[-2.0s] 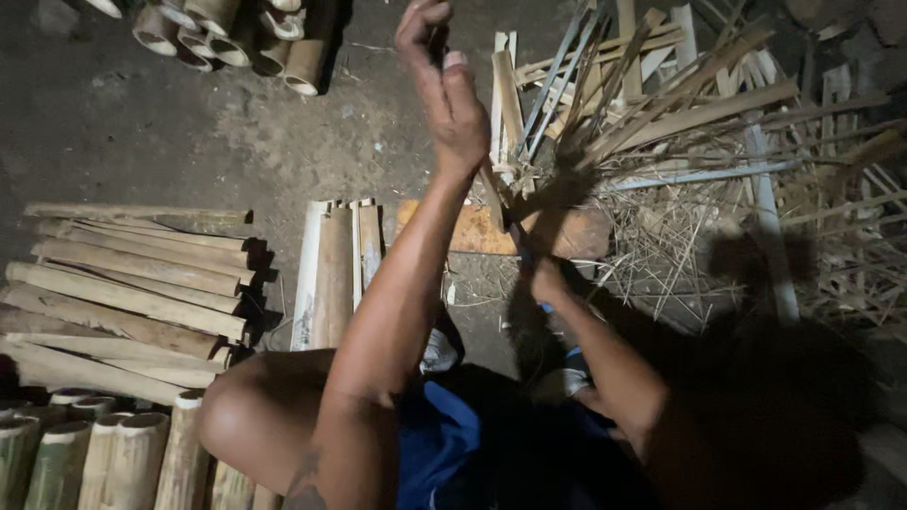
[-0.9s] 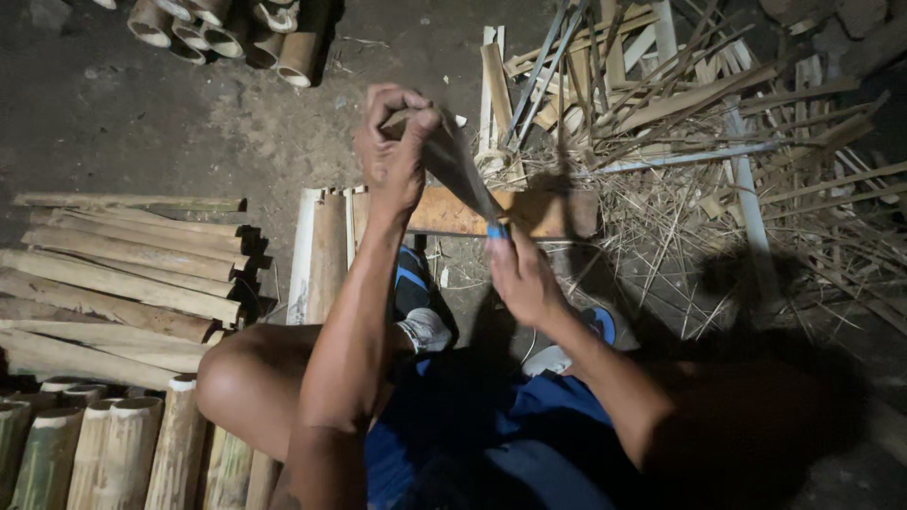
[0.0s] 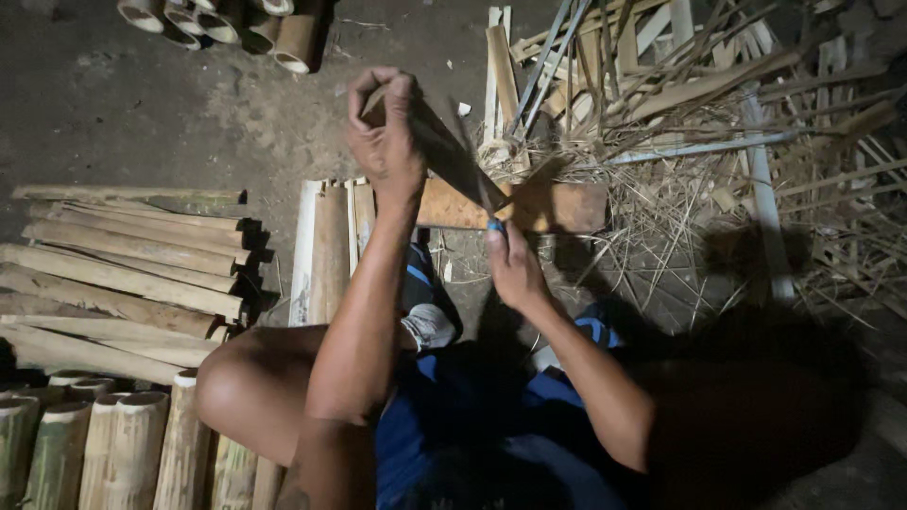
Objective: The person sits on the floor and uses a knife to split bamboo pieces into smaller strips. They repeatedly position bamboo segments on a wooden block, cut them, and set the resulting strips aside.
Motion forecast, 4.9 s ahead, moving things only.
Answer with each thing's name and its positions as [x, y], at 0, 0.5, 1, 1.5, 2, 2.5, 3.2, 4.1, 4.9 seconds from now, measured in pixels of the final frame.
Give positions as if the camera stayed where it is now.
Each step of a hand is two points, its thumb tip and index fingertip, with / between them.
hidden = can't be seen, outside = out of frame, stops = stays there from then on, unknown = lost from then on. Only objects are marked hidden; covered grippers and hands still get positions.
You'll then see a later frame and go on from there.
long knife with blue handle: [480, 187] [519, 225] [493, 190] [504, 218] [501, 197] [515, 228] [519, 234] [490, 190] [495, 193]
split bamboo slat: [439, 149] [448, 158] [462, 153] [465, 153] [472, 151] [450, 165] [459, 151] [445, 161] [464, 152]
left hand: [400, 89]/[397, 83] [383, 82]/[378, 75] [450, 92]/[430, 95] [438, 87]/[419, 92] [468, 99]/[452, 90] [431, 155]/[425, 127] [468, 152]/[477, 129] [396, 85]/[414, 100] [465, 111]/[420, 73]
right hand: [502, 243]/[505, 239] [526, 247]/[526, 258] [509, 235]/[505, 247] [510, 247]/[511, 255] [525, 245]/[517, 258] [525, 260]/[524, 281] [527, 261]/[524, 277] [518, 244]/[514, 251] [515, 244]/[511, 252]

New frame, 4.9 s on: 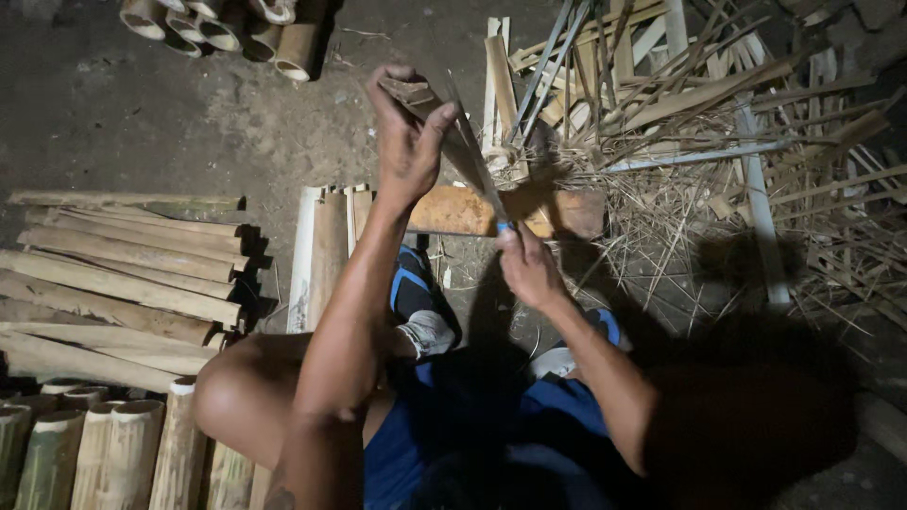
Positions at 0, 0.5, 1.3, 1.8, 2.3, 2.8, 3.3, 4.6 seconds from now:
long knife with blue handle: [489, 187] [498, 196] [495, 217] [409, 238] [321, 257] [301, 265] [342, 245] [597, 164]
split bamboo slat: [453, 146] [457, 146] [392, 106] [257, 187] [142, 261] [133, 292] stops
brown split bamboo slat: [327, 262] [327, 262] [327, 262] [327, 262] [327, 262] [327, 262] [248, 310] [572, 202]
left hand: [453, 104]/[407, 66] [441, 84]/[391, 55] [408, 127]/[376, 107] [338, 232]/[309, 235] [229, 276]/[201, 301] [269, 283]/[257, 283] [301, 287]/[284, 288] [555, 224]/[544, 156]
right hand: [510, 238]/[507, 246] [517, 230]/[512, 243] [510, 246]/[512, 271] [433, 260]/[440, 278] [358, 284]/[372, 282] [344, 294]/[358, 292] [378, 283]/[387, 280] [603, 262]/[604, 220]

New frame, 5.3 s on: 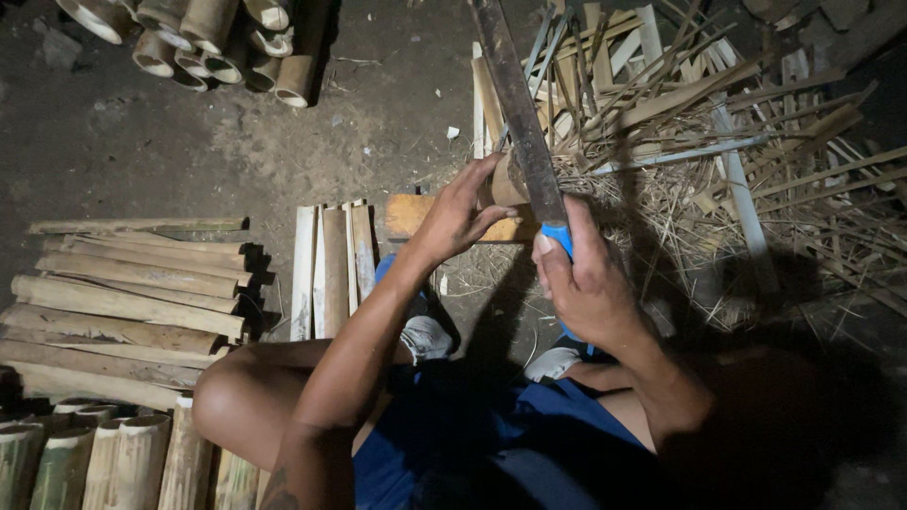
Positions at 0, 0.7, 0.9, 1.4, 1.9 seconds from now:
long knife with blue handle: [530, 149] [518, 155] [519, 153] [556, 122] [505, 157]
brown split bamboo slat: [509, 186] [509, 184] [512, 185] [521, 151] [510, 167]
left hand: [514, 214]/[500, 152] [513, 211]/[493, 156] [519, 211]/[500, 156] [510, 194]/[484, 120] [467, 21]/[438, 14]
right hand: [543, 243]/[544, 206] [548, 236]/[564, 212] [551, 238]/[567, 215] [572, 189]/[590, 168] [535, 184]/[555, 159]

